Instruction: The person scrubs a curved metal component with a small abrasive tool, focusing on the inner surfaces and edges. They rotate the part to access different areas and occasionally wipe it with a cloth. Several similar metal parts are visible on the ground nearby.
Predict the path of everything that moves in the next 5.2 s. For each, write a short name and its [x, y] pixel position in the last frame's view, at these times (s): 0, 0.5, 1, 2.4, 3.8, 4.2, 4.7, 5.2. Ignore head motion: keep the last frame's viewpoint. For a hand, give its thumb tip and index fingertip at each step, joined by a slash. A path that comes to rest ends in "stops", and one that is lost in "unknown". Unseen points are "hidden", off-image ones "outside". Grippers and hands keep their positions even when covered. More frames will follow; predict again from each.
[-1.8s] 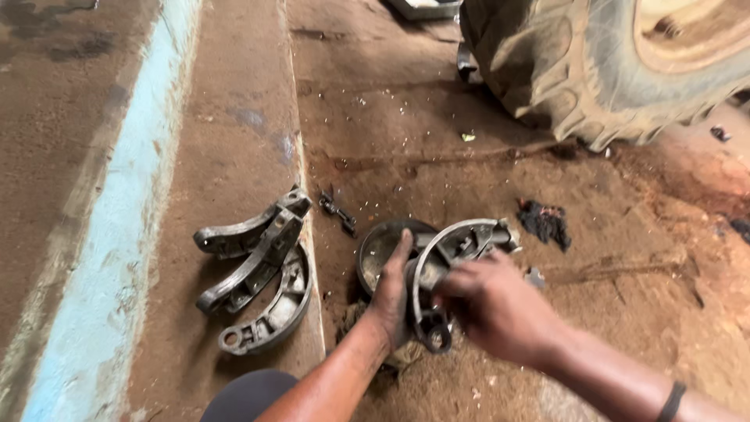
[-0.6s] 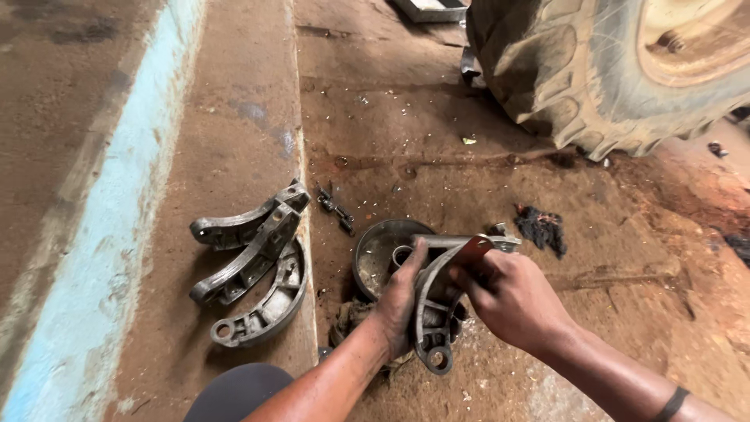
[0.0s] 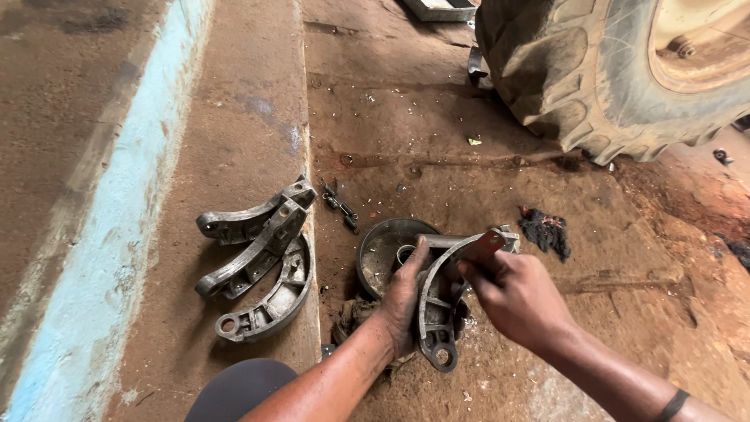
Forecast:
curved metal brake shoe: [439, 286] [434, 298] [443, 285] [439, 291] [438, 277] [444, 295] [443, 299] [437, 304]
flat reddish scraper blade: [478, 253] [462, 275] [491, 261] [490, 271] [479, 269] [533, 234] [501, 255] [493, 276]
left hand: [421, 234]/[455, 277] [430, 239]/[466, 282] [436, 242]/[462, 276] [441, 248]/[461, 274] [425, 244]/[461, 268] [439, 274]/[473, 273] [438, 282]/[463, 284] [442, 281]/[456, 288]
right hand: [468, 268]/[467, 282] [441, 294]/[426, 299] [479, 273]/[472, 282] [474, 282]/[469, 285] [456, 276]/[454, 298] [526, 244]/[517, 242] [499, 267]/[497, 260] [480, 291]/[473, 282]

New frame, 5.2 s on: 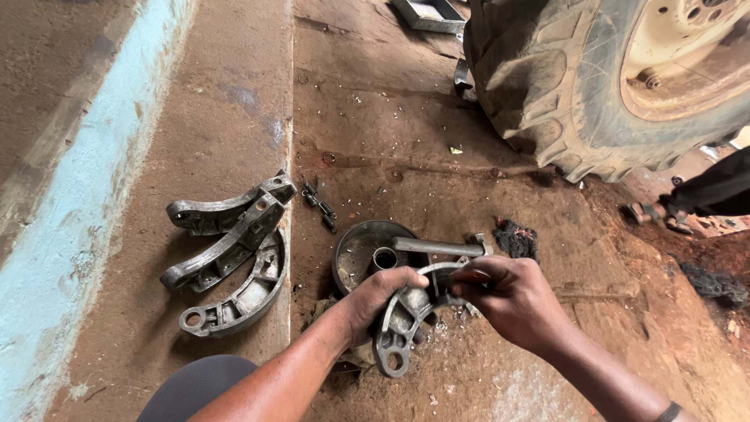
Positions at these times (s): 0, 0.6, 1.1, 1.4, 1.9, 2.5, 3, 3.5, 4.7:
curved metal brake shoe: [414, 302] [417, 298] [419, 298] [421, 289] [423, 298] [424, 296] [430, 288] [423, 294] [429, 289]
flat reddish scraper blade: [471, 277] [481, 264] [493, 257] [494, 243] [483, 249] [473, 260] [476, 257] [460, 263] [464, 254]
left hand: [421, 280]/[434, 288] [423, 274]/[440, 294] [422, 274]/[438, 287] [421, 283]/[436, 264] [428, 288]/[437, 273] [426, 274]/[440, 283] [431, 266]/[437, 274] [425, 265]/[447, 278] [430, 266]/[434, 272]
right hand: [457, 292]/[451, 282] [476, 277]/[470, 274] [488, 265]/[484, 264] [485, 253]/[477, 239] [471, 258]/[470, 258] [467, 268]/[463, 261] [467, 264]/[460, 265] [453, 263]/[445, 263] [465, 260]/[462, 254]

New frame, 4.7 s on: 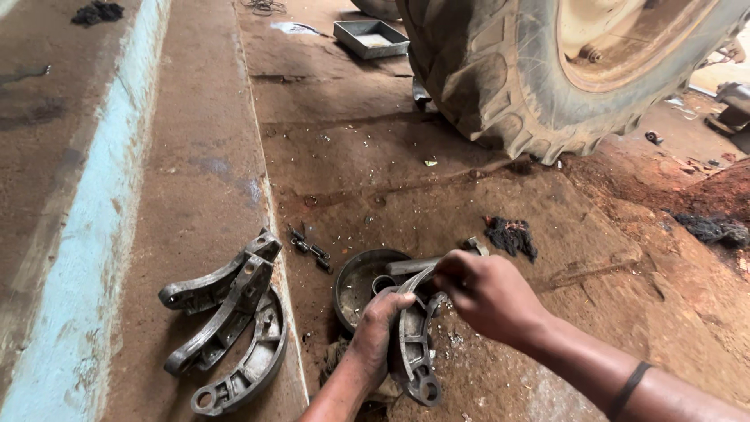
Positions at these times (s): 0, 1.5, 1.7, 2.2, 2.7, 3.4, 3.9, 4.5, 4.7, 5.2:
flat reddish scraper blade: [441, 275] [432, 283] [441, 277] [459, 279] [462, 283] [464, 302] [457, 294] [460, 272] [452, 272] [447, 260]
left hand: [409, 296]/[418, 298] [407, 294]/[414, 297] [403, 290]/[421, 298] [394, 285]/[424, 296] [399, 289]/[425, 301] [415, 304]/[429, 311] [406, 297]/[431, 307] [406, 300]/[425, 298] [411, 303]/[415, 300] [406, 303]/[412, 297]
right hand: [442, 282]/[439, 275] [430, 281]/[431, 285] [443, 283]/[438, 280] [462, 289]/[450, 280] [466, 291]/[452, 281] [460, 309]/[447, 312] [461, 299]/[451, 294] [460, 270]/[457, 270] [452, 272]/[446, 268] [453, 269]/[447, 264]

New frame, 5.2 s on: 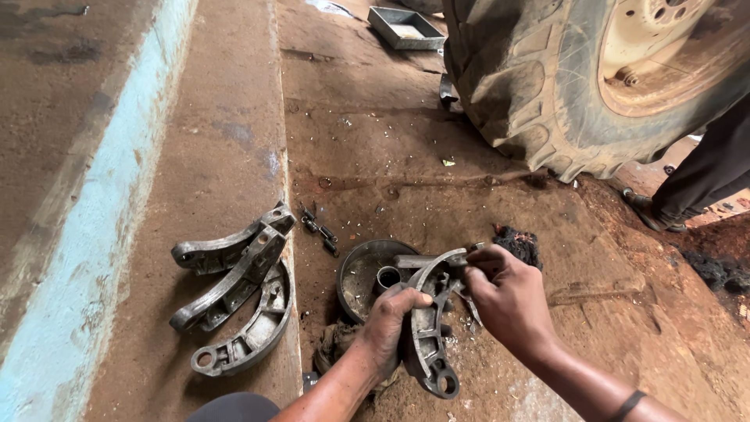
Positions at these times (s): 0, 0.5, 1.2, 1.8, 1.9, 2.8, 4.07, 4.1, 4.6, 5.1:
curved metal brake shoe: [427, 308] [425, 315] [425, 317] [430, 324] [428, 327] [427, 334] stops
flat reddish scraper blade: [469, 261] [466, 281] [467, 281] [473, 277] [472, 282] [462, 299] [457, 294] [456, 288] [456, 301] [461, 297]
left hand: [424, 298]/[429, 293] [423, 299]/[436, 298] [424, 298]/[440, 303] [430, 300]/[446, 310] [431, 301]/[448, 316] [434, 310]/[442, 320] [430, 306]/[446, 319] stops
right hand: [474, 271]/[468, 266] [471, 273]/[462, 273] [470, 275]/[464, 276] [476, 277]/[472, 272] [475, 281]/[470, 281] [462, 307]/[455, 301] [459, 298]/[448, 293] [461, 296]/[451, 293] [454, 306]/[444, 301] [461, 300]/[449, 291]

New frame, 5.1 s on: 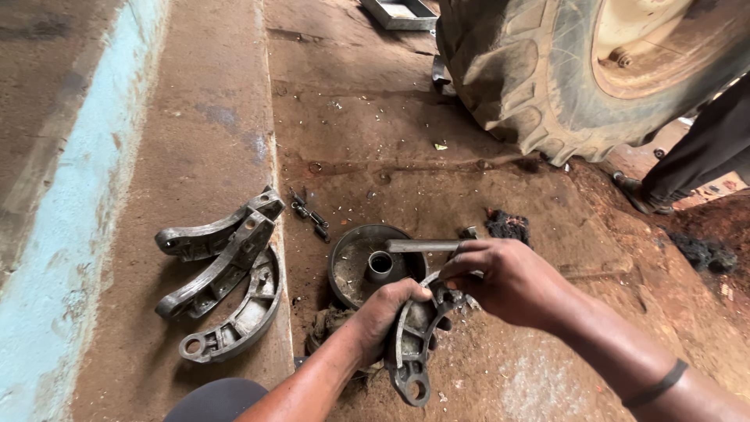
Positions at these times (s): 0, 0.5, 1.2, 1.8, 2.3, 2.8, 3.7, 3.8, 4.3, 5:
curved metal brake shoe: [418, 319] [414, 310] [415, 292] [415, 307] [414, 304] [413, 309] [418, 314] [416, 309] [411, 309] [411, 315]
flat reddish scraper blade: [451, 281] [469, 265] [452, 274] [444, 272] [443, 271] [444, 272] [461, 262] [462, 259] [461, 259] [457, 275]
left hand: [423, 294]/[440, 307] [417, 288]/[432, 300] [414, 286]/[417, 269] [408, 260]/[432, 284] [409, 261]/[430, 282] [408, 264]/[433, 286] [413, 271]/[436, 291] [406, 266]/[432, 291] [406, 262]/[433, 286] [424, 272]/[442, 294]
right hand: [451, 284]/[439, 276] [466, 264]/[464, 263] [462, 262]/[457, 268] [443, 285]/[434, 272] [447, 280]/[441, 272] [438, 272]/[432, 271] [459, 260]/[452, 249] [464, 252]/[457, 253] [453, 266]/[449, 265] [459, 281]/[448, 274]

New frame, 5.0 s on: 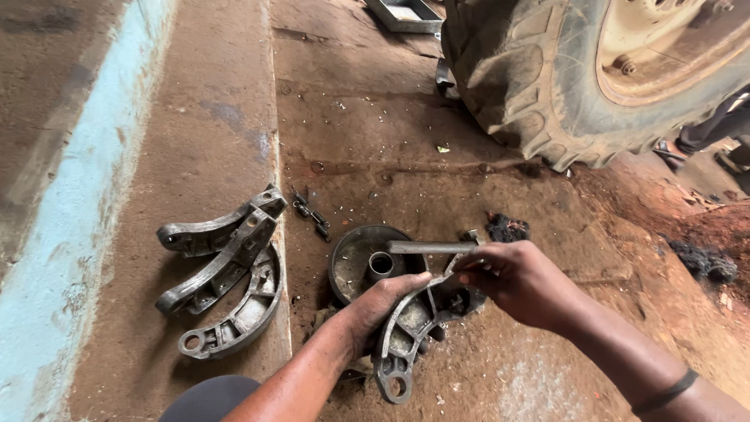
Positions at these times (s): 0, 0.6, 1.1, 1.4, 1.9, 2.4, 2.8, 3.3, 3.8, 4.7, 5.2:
curved metal brake shoe: [414, 316] [410, 320] [407, 314] [406, 306] [403, 302] [402, 302] [405, 298] [404, 299] [408, 303] stops
flat reddish scraper blade: [461, 278] [454, 287] [479, 277] [473, 269] [498, 252] [494, 255] [501, 245] [488, 251] [481, 257] [496, 249] [493, 253]
left hand: [428, 274]/[445, 297] [426, 276]/[445, 296] [421, 271]/[439, 290] [418, 262]/[436, 276] [408, 260]/[435, 275] [410, 262]/[429, 275] [407, 259]/[435, 276] [407, 259]/[433, 277] [410, 261]/[435, 279] stops
right hand: [463, 283]/[452, 277] [456, 296]/[446, 288] [475, 285]/[464, 277] [470, 274]/[462, 271] [504, 246]/[501, 254] [500, 249]/[493, 255] [507, 241]/[499, 246] [497, 242]/[490, 246] [492, 250]/[484, 254] [501, 238]/[495, 245] [503, 243]/[495, 248]

